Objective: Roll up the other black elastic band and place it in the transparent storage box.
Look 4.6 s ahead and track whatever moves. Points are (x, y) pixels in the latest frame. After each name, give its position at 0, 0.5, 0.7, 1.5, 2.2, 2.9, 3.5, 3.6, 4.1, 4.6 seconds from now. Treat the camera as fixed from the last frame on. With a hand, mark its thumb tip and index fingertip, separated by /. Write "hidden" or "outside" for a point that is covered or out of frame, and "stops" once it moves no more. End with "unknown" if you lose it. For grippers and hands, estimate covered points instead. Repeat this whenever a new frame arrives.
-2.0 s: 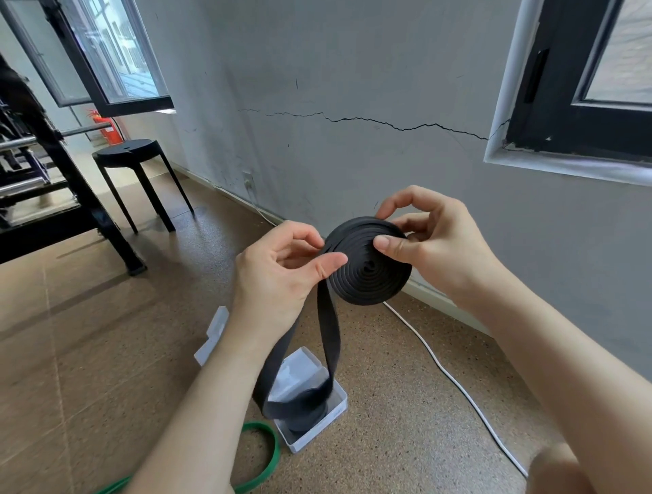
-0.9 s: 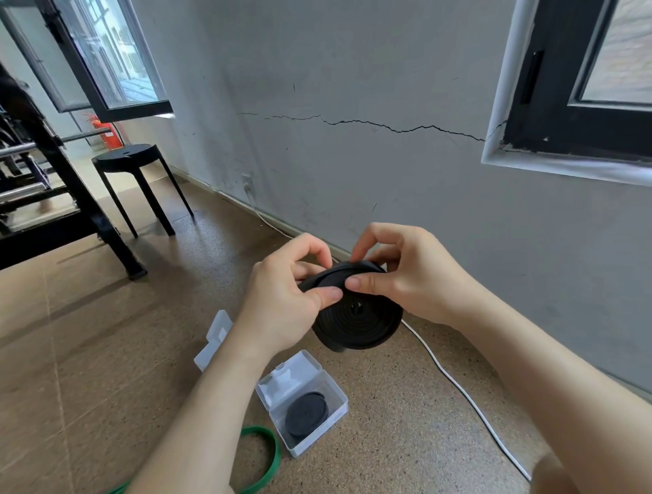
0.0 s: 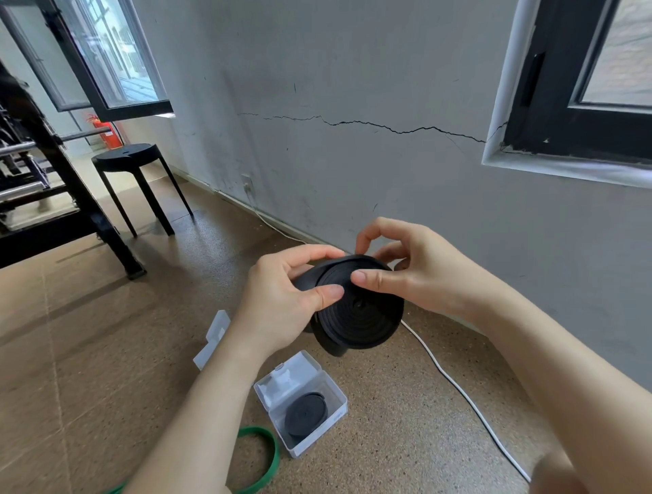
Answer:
black elastic band: (357, 305) (364, 305) (364, 305) (356, 274) (367, 311) (353, 303) (345, 322) (343, 320) (343, 329) (338, 322)
left hand: (338, 290)/(344, 256) (351, 269)/(345, 262) (339, 264)/(340, 264) (343, 280)/(336, 227) (356, 296)/(342, 263) (342, 304)/(345, 251) (335, 315)/(344, 264) (334, 313)/(326, 260) (332, 324)/(329, 275) (330, 318)/(316, 273)
right hand: (351, 271)/(360, 255) (369, 283)/(368, 256) (367, 284)/(365, 256) (369, 253)/(366, 227) (365, 277)/(376, 260) (357, 280)/(371, 257) (350, 304)/(365, 276) (350, 301)/(365, 274) (340, 284)/(344, 295) (337, 310)/(332, 268)

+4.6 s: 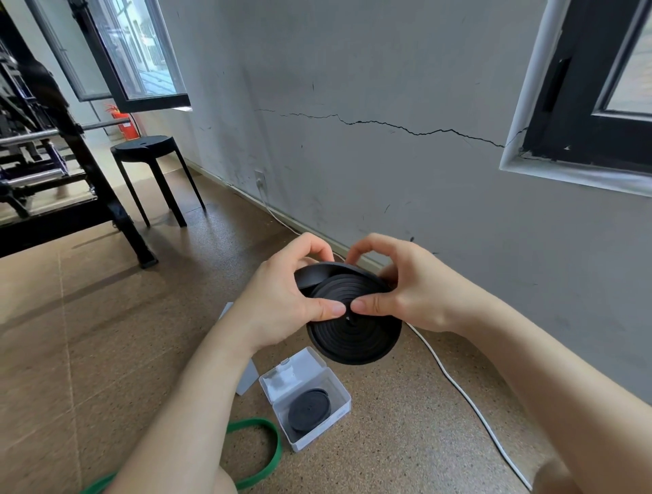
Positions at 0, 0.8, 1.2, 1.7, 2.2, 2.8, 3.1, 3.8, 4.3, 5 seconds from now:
black elastic band: (351, 317) (373, 305) (370, 323) (352, 331) (348, 325) (353, 284) (358, 260) (348, 241) (347, 318) (337, 321)
left hand: (343, 313)/(331, 268) (287, 265)/(267, 259) (300, 301)/(305, 277) (345, 291)/(333, 282) (340, 280)/(328, 278) (317, 252)/(321, 243) (323, 246)/(320, 222) (328, 245)/(310, 203) (332, 295)/(354, 256) (319, 299)/(331, 263)
right hand: (350, 305)/(347, 263) (376, 283)/(375, 256) (368, 302)/(358, 271) (348, 320)/(337, 271) (342, 304)/(339, 271) (361, 260)/(372, 238) (371, 239)/(387, 221) (366, 231)/(388, 220) (351, 286)/(349, 267) (339, 286)/(331, 263)

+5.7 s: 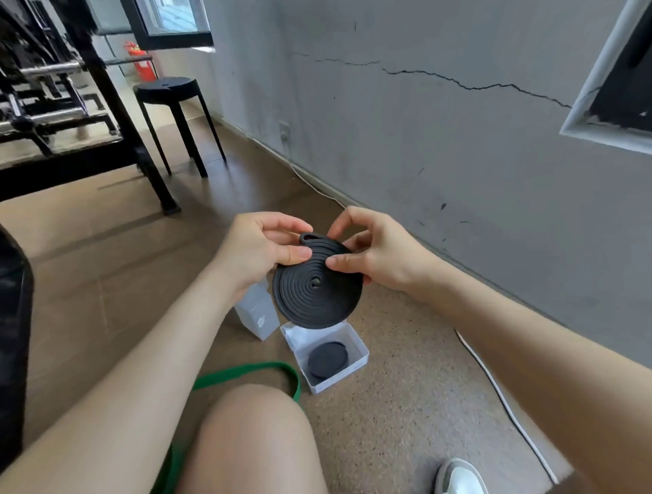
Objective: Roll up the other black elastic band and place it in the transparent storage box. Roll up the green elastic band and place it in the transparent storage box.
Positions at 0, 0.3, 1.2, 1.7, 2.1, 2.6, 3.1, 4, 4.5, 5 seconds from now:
black elastic band: (316, 282) (320, 330) (328, 352) (329, 353) (327, 353) (330, 351) (330, 352) hidden hidden hidden
transparent storage box with red-bordered label: (325, 353) (325, 353) (325, 353) (325, 353) (325, 353) (325, 353) (326, 353) (341, 366) (344, 383) (344, 376)
left hand: (309, 257)/(311, 232) (311, 307)/(315, 291) (326, 359)/(326, 343) (327, 361)/(326, 345) (309, 346)/(307, 335) (323, 360)/(316, 348) (297, 347)/(285, 340) (333, 386)/(328, 342) (328, 385)/(336, 349) (334, 356)/(333, 343)
right hand: (327, 261)/(336, 245) (332, 315)/(338, 303) (339, 344)/(344, 339) (339, 342)/(347, 339) (341, 343)/(348, 340) (359, 347)/(362, 336) (334, 361)/(362, 336) (352, 356)/(361, 342) (350, 374)/(348, 349) (341, 359)/(342, 344)

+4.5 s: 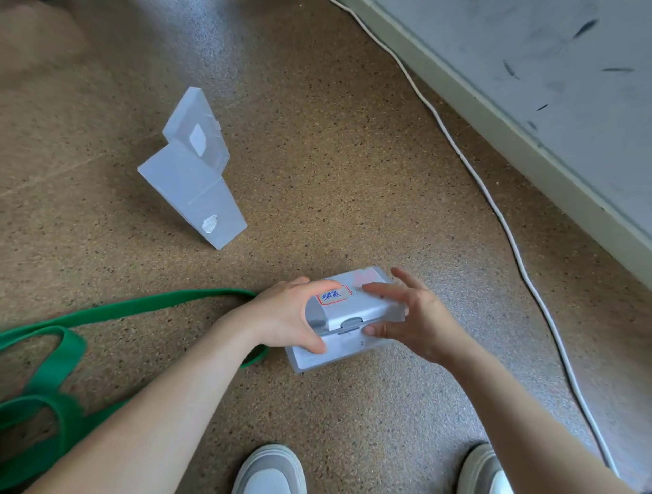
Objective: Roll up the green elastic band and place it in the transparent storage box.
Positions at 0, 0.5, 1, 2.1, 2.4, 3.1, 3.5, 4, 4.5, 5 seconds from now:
transparent storage box with red-bordered label: (341, 318) (342, 308) (338, 306) (338, 304) (340, 302) (337, 295) (342, 296) (353, 329) (346, 338) (345, 341)
left hand: (324, 347)/(341, 282) (339, 301)/(338, 273) (335, 292)/(334, 281) (335, 313)/(336, 263) (321, 330)/(325, 267) (304, 325)/(301, 267) (311, 328)/(307, 275) (362, 331)/(339, 306) (354, 346)/(357, 284) (357, 334)/(354, 285)
right hand: (363, 331)/(361, 285) (350, 305)/(353, 278) (344, 295)/(350, 271) (344, 294)/(353, 268) (343, 295)/(354, 265) (371, 318)/(362, 249) (375, 317)/(366, 252) (374, 307)/(371, 285) (370, 308)/(368, 288) (370, 308)/(367, 289)

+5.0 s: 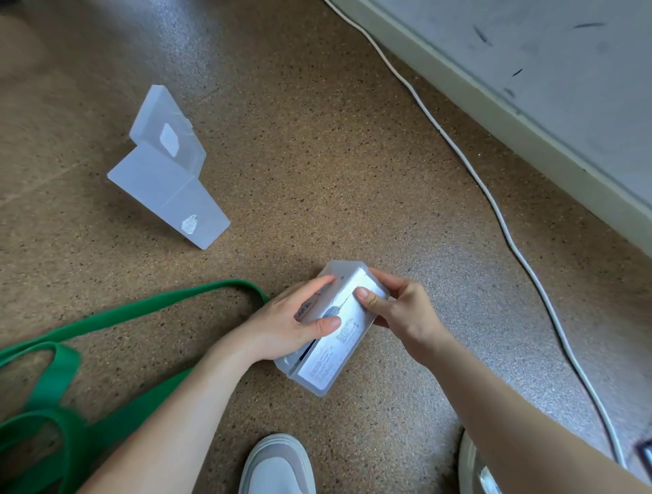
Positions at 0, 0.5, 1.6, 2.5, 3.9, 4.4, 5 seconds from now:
transparent storage box with red-bordered label: (331, 327) (333, 326) (349, 303) (345, 301) (351, 325) (352, 325) (357, 356)
left hand: (343, 319)/(338, 271) (345, 319)/(335, 273) (319, 329)/(316, 298) (327, 303)/(324, 287) (372, 343)/(335, 298) (379, 348)/(337, 300) (363, 322)/(347, 281)
right hand: (357, 292)/(354, 274) (357, 292)/(357, 272) (383, 259)/(385, 277) (357, 304)/(373, 240) (369, 293)/(390, 273) (363, 286)/(369, 286) (350, 333)/(344, 302)

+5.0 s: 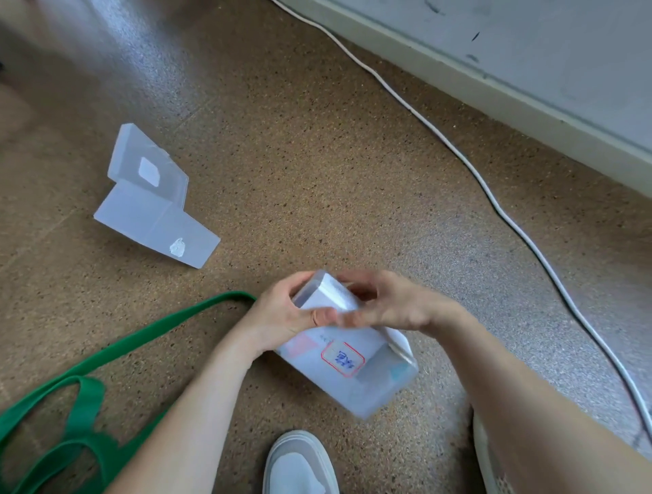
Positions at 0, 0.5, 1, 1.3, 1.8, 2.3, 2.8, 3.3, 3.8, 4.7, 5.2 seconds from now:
transparent storage box with red-bordered label: (344, 346) (327, 317) (340, 289) (342, 272) (344, 278) (318, 203) outside outside (249, 74) (214, 76) (204, 92)
left hand: (340, 313)/(329, 277) (299, 300)/(295, 283) (303, 272)/(284, 258) (341, 312)/(309, 300) (330, 314)/(298, 306) (260, 230)/(239, 225) outside outside (261, 85)/(225, 59) (205, 42)/(197, 57) (201, 96)/(188, 80)
right hand: (334, 326)/(328, 297) (368, 304)/(363, 277) (380, 287)/(380, 299) (347, 323)/(367, 331) (370, 241)/(379, 243) (383, 171)/(392, 210) outside outside (258, 51)/(282, 73) (202, 60)/(217, 90) (199, 82)/(203, 101)

